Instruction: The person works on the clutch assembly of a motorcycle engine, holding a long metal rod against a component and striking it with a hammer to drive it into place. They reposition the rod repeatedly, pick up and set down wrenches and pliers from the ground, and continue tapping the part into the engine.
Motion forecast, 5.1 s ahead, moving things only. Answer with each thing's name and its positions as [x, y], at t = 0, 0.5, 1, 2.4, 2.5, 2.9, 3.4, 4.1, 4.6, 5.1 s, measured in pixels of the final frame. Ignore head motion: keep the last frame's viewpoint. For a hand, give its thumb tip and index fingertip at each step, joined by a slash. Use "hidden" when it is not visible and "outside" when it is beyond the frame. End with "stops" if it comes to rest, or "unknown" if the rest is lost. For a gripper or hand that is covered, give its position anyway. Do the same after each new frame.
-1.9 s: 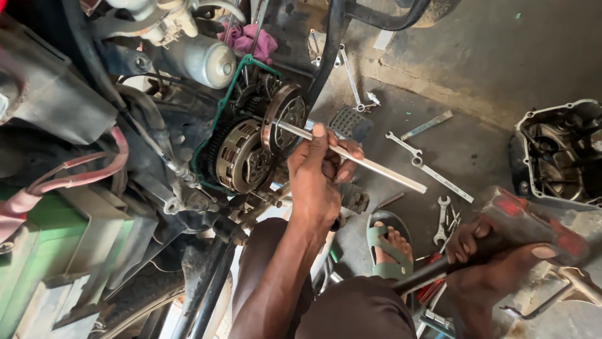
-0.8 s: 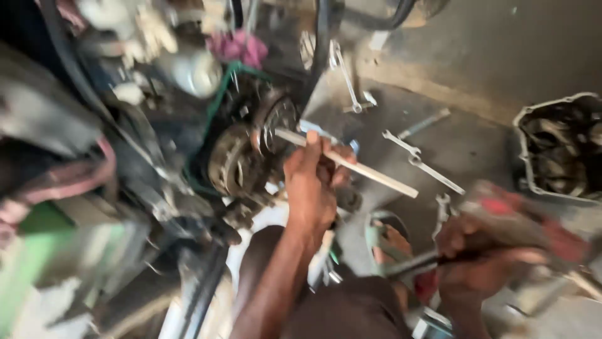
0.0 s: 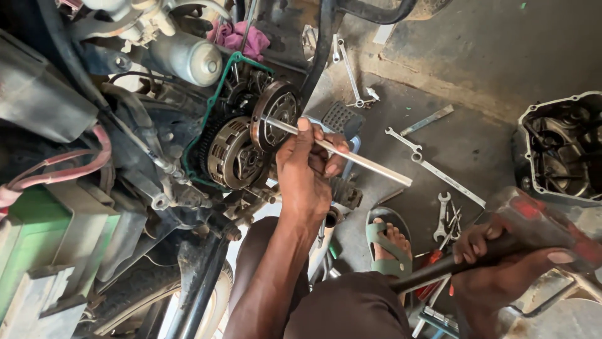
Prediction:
hammer with red-marked head: [513, 242] [483, 230] hidden [535, 307] [529, 303] [539, 305] stops
long steel rod: [339, 152] [336, 152] [338, 149] [494, 229] [489, 224] [464, 205] stops
left hand: [299, 120]/[317, 139] [297, 121]/[316, 139] [301, 112]/[320, 131] [476, 211]/[487, 219] [474, 211]/[486, 217] [469, 209]/[469, 216] [412, 212]/[420, 217] [419, 217]/[424, 222] stops
right hand: [566, 269]/[489, 249] [531, 254]/[468, 214] unknown

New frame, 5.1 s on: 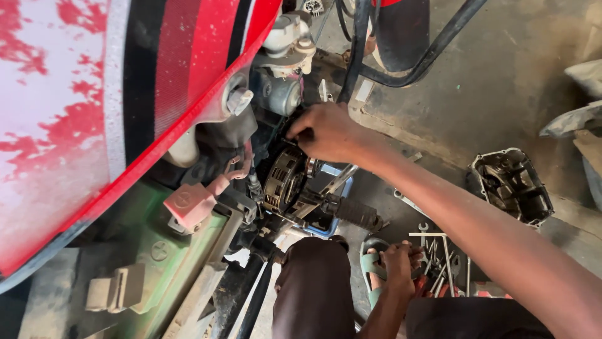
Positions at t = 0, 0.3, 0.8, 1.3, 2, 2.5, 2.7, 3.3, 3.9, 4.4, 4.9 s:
hammer with red-marked head: [508, 303] [508, 303] [508, 303] [508, 303] [508, 303] [508, 303] [508, 303] [508, 303] [508, 303] [488, 299] [485, 280]
short screwdriver bit: [381, 227] [381, 227] [381, 227] [381, 227] [386, 221] [390, 218] hidden hidden hidden hidden hidden
left hand: [405, 241]/[409, 244] [404, 239]/[408, 242] [388, 237]/[391, 239] [374, 241]/[372, 240] [366, 229]/[365, 226] [379, 223]/[385, 215] [395, 222]/[404, 216] [439, 212]/[438, 204] [428, 199]/[442, 177] [380, 199]/[385, 177] [345, 196]/[356, 168]
right hand: [304, 140]/[290, 139] [316, 134]/[302, 129] [500, 224]/[491, 226] [435, 278]/[441, 276] [473, 303]/[492, 301] [433, 254]/[441, 249] [443, 262]/[449, 258] [466, 308]/[470, 305] [454, 251]/[458, 244] [479, 303]/[494, 302] [476, 276]/[466, 275]

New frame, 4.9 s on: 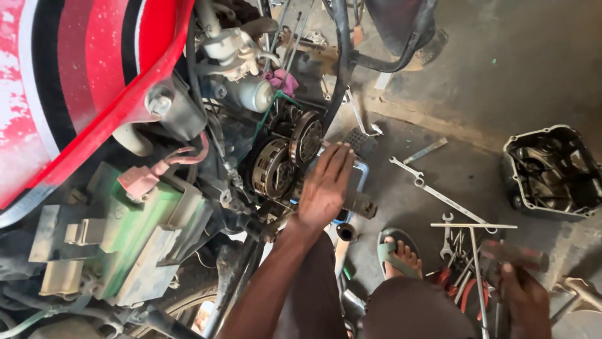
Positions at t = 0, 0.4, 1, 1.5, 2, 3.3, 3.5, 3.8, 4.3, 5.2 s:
hammer with red-marked head: [513, 270] [442, 231] [431, 225] [356, 156] [354, 154] [393, 190] [374, 183] [385, 190] [369, 178] [537, 268]
short screwdriver bit: hidden hidden hidden [337, 153] [322, 156] [325, 155] [327, 153] [324, 153] stops
left hand: [341, 177]/[349, 151] [328, 172]/[335, 149] [326, 174]/[332, 146] [325, 174]/[326, 149] [324, 164]/[335, 159] [321, 152]/[330, 149] [321, 152]/[328, 149] [319, 152]/[327, 149] [319, 151]/[328, 148] [312, 150]/[325, 140]
right hand: [504, 267]/[495, 266] [434, 232]/[432, 234] [426, 226]/[421, 224] [345, 163]/[348, 163] [342, 161]/[346, 162] [391, 193]/[378, 194] [372, 194]/[371, 200] [395, 194]/[376, 195] [374, 183]/[364, 195] [540, 254]/[526, 262]

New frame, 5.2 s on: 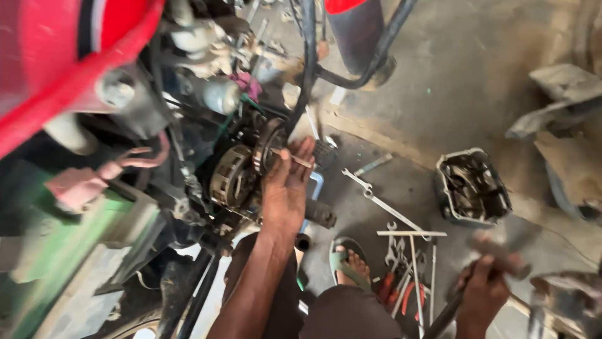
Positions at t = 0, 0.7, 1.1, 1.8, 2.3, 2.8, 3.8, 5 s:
hammer with red-marked head: [484, 268] [472, 330] [418, 230] [341, 191] [349, 198] [451, 226] [465, 272] [459, 282]
short screwdriver bit: [293, 157] [296, 160] [287, 160] [287, 158] [283, 162] [289, 158] [303, 151] [283, 155]
T-handle socket wrench with teal grip: [433, 287] [433, 287] [433, 287] [433, 287] [433, 287] [433, 287] [433, 287] [439, 256]
left hand: [283, 154]/[296, 143] [290, 156]/[301, 151] [281, 157]/[292, 152] [282, 154]/[295, 151] [274, 155]/[287, 151] [281, 154]/[290, 153] [297, 147]/[305, 140] [277, 151]/[290, 144]
right hand: [485, 255]/[474, 263] [464, 319]/[464, 332] [428, 234]/[399, 230] [340, 194]/[332, 199] [345, 194]/[328, 201] [445, 230]/[439, 235] [458, 279]/[472, 271] [495, 310]/[491, 293]

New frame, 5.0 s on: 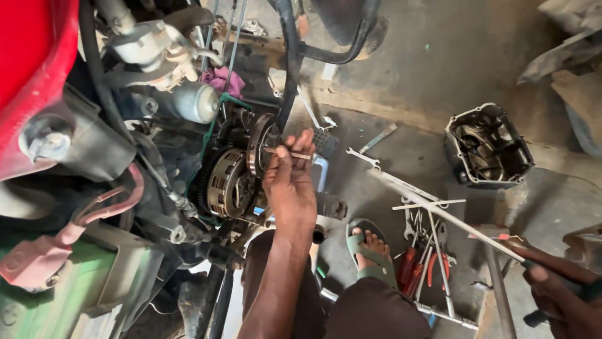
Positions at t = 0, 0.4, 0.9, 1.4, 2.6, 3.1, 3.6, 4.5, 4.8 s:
short screwdriver bit: [288, 153] [285, 154] [283, 156] [285, 158] hidden hidden [273, 165] [318, 139] [308, 145]
T-handle socket wrench with teal grip: [466, 228] [409, 203] [412, 194] [416, 187] hidden hidden [406, 195] [436, 155] [427, 161]
left hand: [280, 151]/[293, 140] [277, 150]/[291, 141] [275, 152]/[288, 143] [275, 153]/[288, 144] [276, 96]/[277, 121] [277, 99]/[279, 124] [268, 96]/[273, 121] [415, 225]/[410, 227] [412, 219]/[407, 217]
right hand: [534, 275]/[526, 257] [508, 238]/[486, 227] [506, 220]/[485, 212] [520, 199]/[505, 219] unknown

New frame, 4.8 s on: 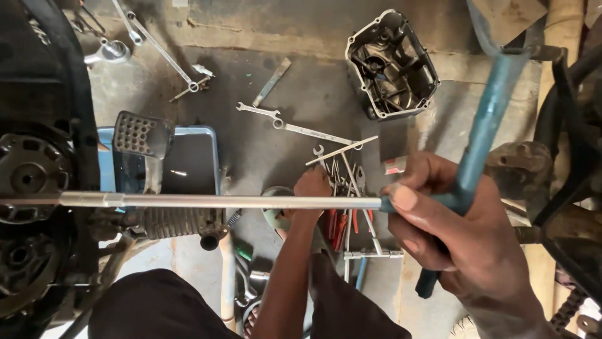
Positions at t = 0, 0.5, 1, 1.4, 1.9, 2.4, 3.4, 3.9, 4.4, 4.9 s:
short screwdriver bit: [33, 200] outside outside outside outside outside outside outside outside outside
T-handle socket wrench with teal grip: [259, 202] [241, 205] [240, 173] [241, 185] [231, 185] [229, 177] [231, 181] [229, 181] [230, 181] [214, 184]
left hand: [326, 176]/[322, 175] [321, 213]/[318, 208] [164, 313]/[165, 305] outside outside outside outside [285, 233]/[268, 155] [428, 101]/[426, 91] [417, 199]/[401, 51]
right hand: [406, 192]/[404, 192] [384, 196]/[381, 197] [354, 161]/[353, 170] [362, 179]/[371, 188] [354, 172]/[357, 180] [354, 168]/[359, 175] [346, 170]/[355, 179] [350, 179]/[356, 187] [371, 181]/[370, 193] [372, 172]/[369, 174]

